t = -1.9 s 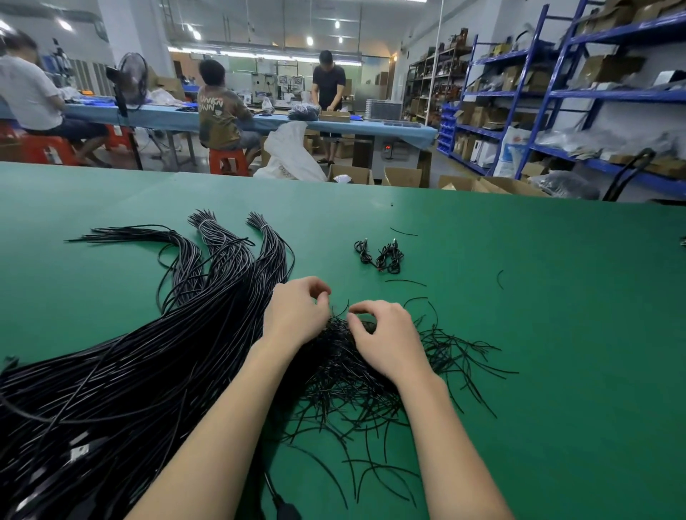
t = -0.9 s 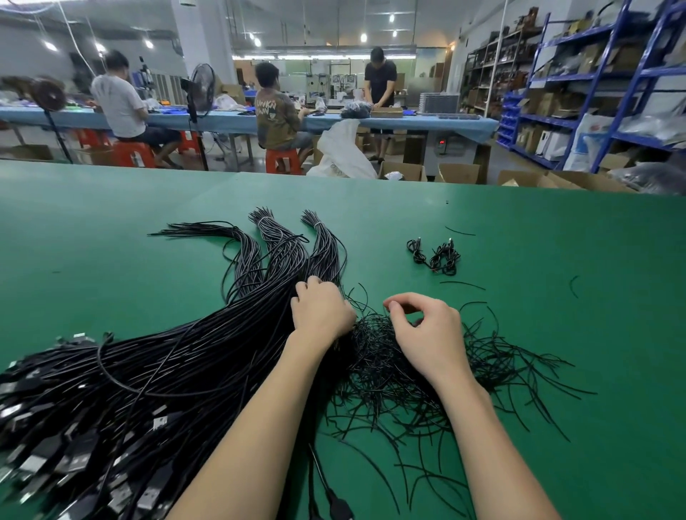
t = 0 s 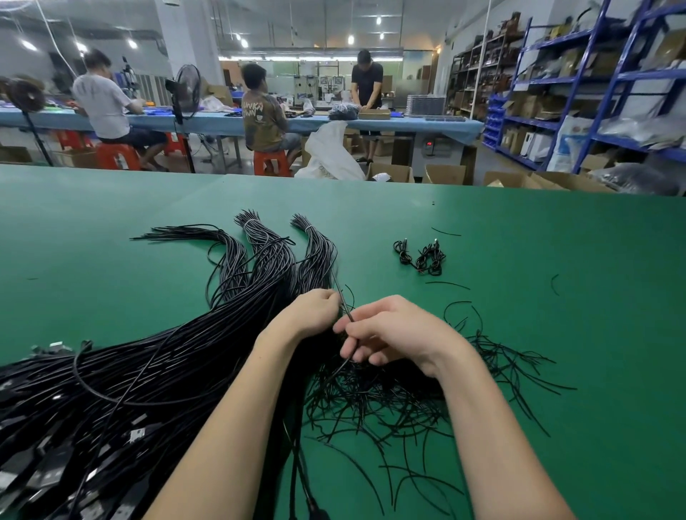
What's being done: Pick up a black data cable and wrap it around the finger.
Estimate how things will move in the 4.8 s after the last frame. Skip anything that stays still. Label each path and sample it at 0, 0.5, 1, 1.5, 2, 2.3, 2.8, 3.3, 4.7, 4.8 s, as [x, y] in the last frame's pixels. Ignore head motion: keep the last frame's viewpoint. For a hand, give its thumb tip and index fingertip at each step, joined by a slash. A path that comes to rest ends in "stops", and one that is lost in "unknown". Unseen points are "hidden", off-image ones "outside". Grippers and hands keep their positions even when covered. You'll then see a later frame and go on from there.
black USB data cable: [347, 314] [406, 279] [404, 294] [382, 288] [373, 309] [381, 309] [394, 275] [371, 272] [385, 309] [387, 316]
left hand: [335, 294]/[337, 308] [361, 268]/[375, 298] [379, 273]/[395, 282] [359, 236]/[395, 262] [361, 221]/[415, 226] [375, 217]/[445, 247] [419, 252]/[441, 276] [363, 209]/[409, 197] [423, 271]/[443, 322] [424, 283]/[433, 330]
right hand: [349, 332]/[334, 334] [417, 265]/[410, 259] [412, 285]/[420, 273] [385, 300]/[376, 307] [397, 338]/[383, 346] [391, 313]/[419, 338] [413, 269]/[400, 263] [378, 292]/[380, 335] [421, 308]/[415, 318] [420, 287]/[417, 297]

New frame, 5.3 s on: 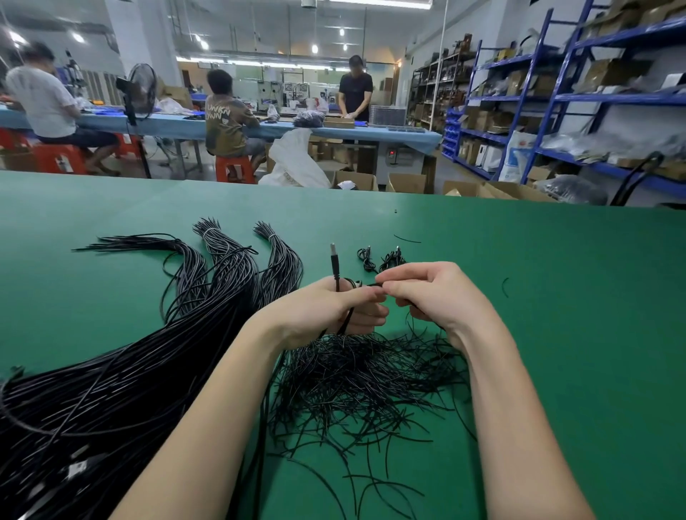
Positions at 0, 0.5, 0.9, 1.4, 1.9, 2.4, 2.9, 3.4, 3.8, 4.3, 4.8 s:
black USB data cable: [346, 313] [353, 310] [356, 314] [361, 335] [378, 315] [390, 309] [386, 311] [375, 312] [384, 297] [385, 304] [382, 310]
left hand: [381, 289]/[388, 303] [376, 280]/[390, 297] [395, 298]/[402, 310] [409, 317]/[407, 325] [405, 301]/[399, 319] [394, 285]/[393, 305] [396, 295]/[412, 305] [383, 320]/[393, 314] [384, 307]/[395, 319] [387, 293]/[387, 302] [397, 300]/[390, 305]
right hand: [381, 282]/[377, 280] [370, 296]/[376, 290] [381, 296]/[378, 302] [349, 287]/[352, 287] [370, 267]/[389, 295] [388, 265]/[388, 274] [381, 279]/[382, 276] [376, 271]/[380, 286] [367, 273]/[391, 305] [385, 268]/[400, 300] [390, 264]/[391, 298]

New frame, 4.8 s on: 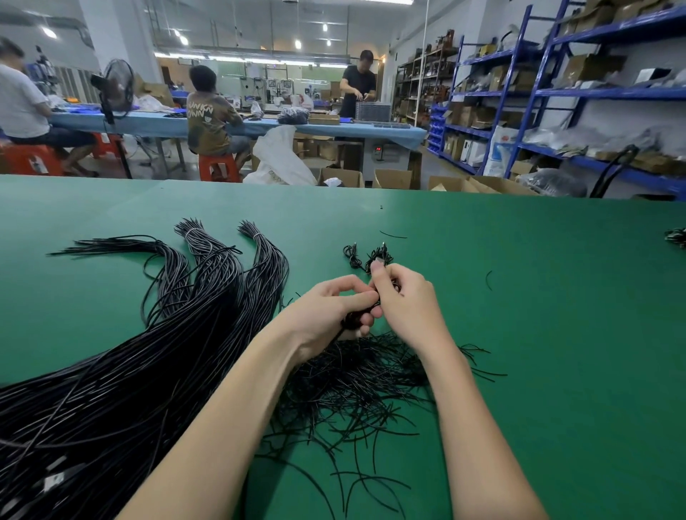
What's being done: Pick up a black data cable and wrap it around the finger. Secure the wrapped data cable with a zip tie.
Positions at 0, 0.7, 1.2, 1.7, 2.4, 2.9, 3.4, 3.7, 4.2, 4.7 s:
black USB data cable: [367, 307] [377, 301] [349, 279] [337, 277] [336, 275] [344, 271] [365, 270] [366, 274] [365, 286] [369, 301]
short black twist tie: hidden hidden hidden hidden [402, 359] [346, 274] [363, 277] [364, 279] [363, 292] [360, 293]
left hand: [380, 296]/[374, 301] [383, 308]/[389, 302] [351, 285]/[350, 284] [339, 277]/[340, 279] [337, 278]/[335, 280] [345, 275]/[345, 274] [357, 281]/[359, 273] [361, 285]/[363, 279] [356, 275]/[370, 289] [362, 298]/[375, 296]
right hand: [374, 260]/[375, 294] [384, 272]/[394, 299] [361, 310]/[367, 322] [369, 343]/[370, 344] [398, 355]/[398, 349] [349, 277]/[355, 288] [362, 281]/[366, 286] [364, 290]/[372, 295] [362, 297]/[367, 300] [373, 306]/[366, 306]

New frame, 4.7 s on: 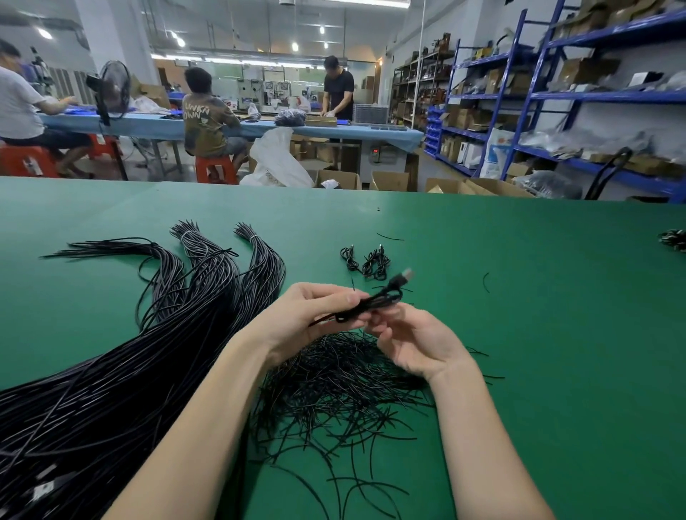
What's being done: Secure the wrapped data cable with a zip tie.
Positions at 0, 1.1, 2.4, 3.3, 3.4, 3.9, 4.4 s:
black USB data cable: [367, 305] [342, 308] [358, 290] [356, 292] [354, 295] [358, 288] [363, 303]
left hand: [359, 301]/[372, 299] [356, 306]/[356, 301] [355, 293]/[357, 284] [360, 298]/[361, 297] [359, 301]/[363, 299] [363, 296]/[357, 287] [356, 301]/[366, 291]
right hand: [370, 309]/[363, 309] [360, 298]/[356, 295] [366, 289]/[363, 291] [361, 291]/[362, 289] [359, 292]/[360, 294] [361, 295]/[360, 295] [367, 299]/[363, 299]

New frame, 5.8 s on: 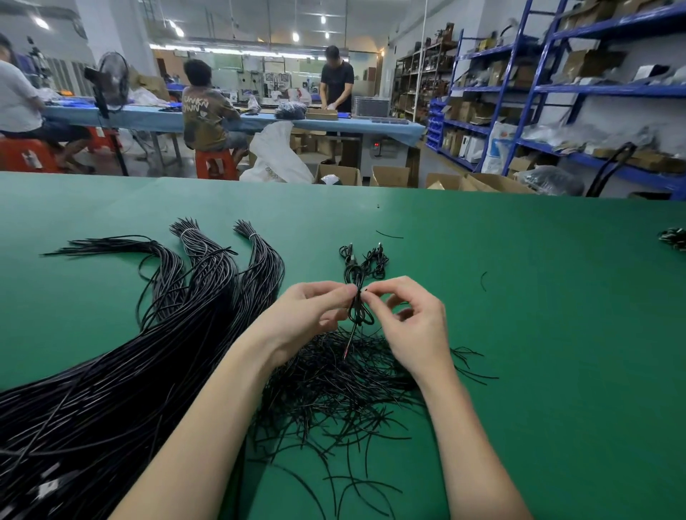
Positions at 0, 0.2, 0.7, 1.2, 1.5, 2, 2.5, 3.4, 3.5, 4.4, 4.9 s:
black USB data cable: [357, 294] [358, 297] [354, 296] [355, 294] [365, 281] [371, 285] [365, 296] [367, 297] [365, 293] [357, 297] [349, 284]
short black twist tie: [359, 292] [361, 296] [361, 298] [359, 293] [369, 289] [373, 285] [367, 295] [369, 296] [370, 296] [360, 299] [349, 284]
left hand: [355, 289]/[357, 298] [361, 301]/[357, 294] [357, 298]/[355, 291] [358, 296]/[366, 297] [364, 296]/[364, 278] [351, 282]/[354, 295] [370, 301]/[373, 296] [375, 301]/[369, 294] [371, 302]/[363, 289] [359, 299]/[356, 291] [348, 283]/[343, 280]
right hand: [362, 293]/[364, 295] [364, 297]/[365, 297] [365, 295]/[360, 302] [361, 295]/[363, 292] [368, 292]/[365, 294] [377, 285]/[377, 284] [371, 287]/[370, 287] [375, 290]/[374, 292] [374, 291]/[372, 297] [365, 297]/[361, 311] [344, 304]/[354, 291]

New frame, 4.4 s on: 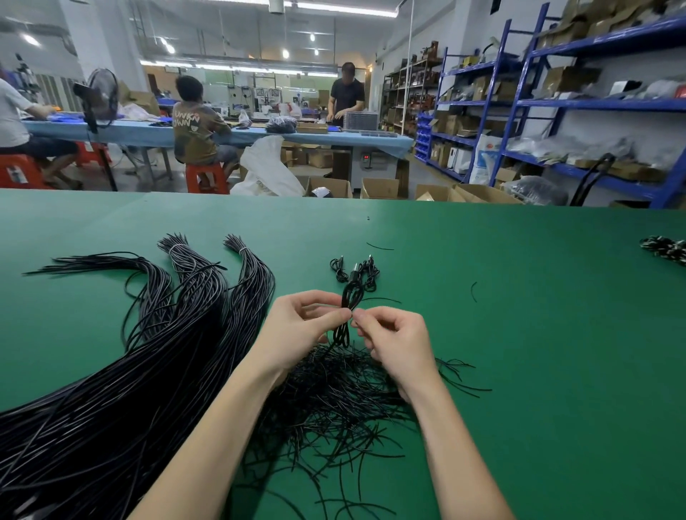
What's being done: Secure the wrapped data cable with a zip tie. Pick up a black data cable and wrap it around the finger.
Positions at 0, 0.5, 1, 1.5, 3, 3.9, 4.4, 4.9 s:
black USB data cable: [347, 312] [338, 299] [373, 266] [370, 271] [367, 280] stops
short black twist tie: [350, 313] [339, 299] [374, 266] hidden hidden hidden hidden hidden
black USB data cable: hidden hidden hidden hidden hidden [260, 355] [262, 369] [364, 335]
left hand: [349, 313]/[346, 305] [338, 298]/[333, 294] [324, 295]/[329, 295] [319, 297]/[325, 299] [257, 337]/[251, 338] [265, 319]/[266, 315] [255, 336]/[268, 329] [262, 344]/[272, 326]
right hand: [355, 311]/[352, 325] [334, 319]/[344, 305] [368, 270]/[378, 273] [368, 283]/[380, 269] [327, 342]/[326, 348] [247, 365]/[258, 360] [276, 341]/[266, 351] [326, 299]/[322, 302]

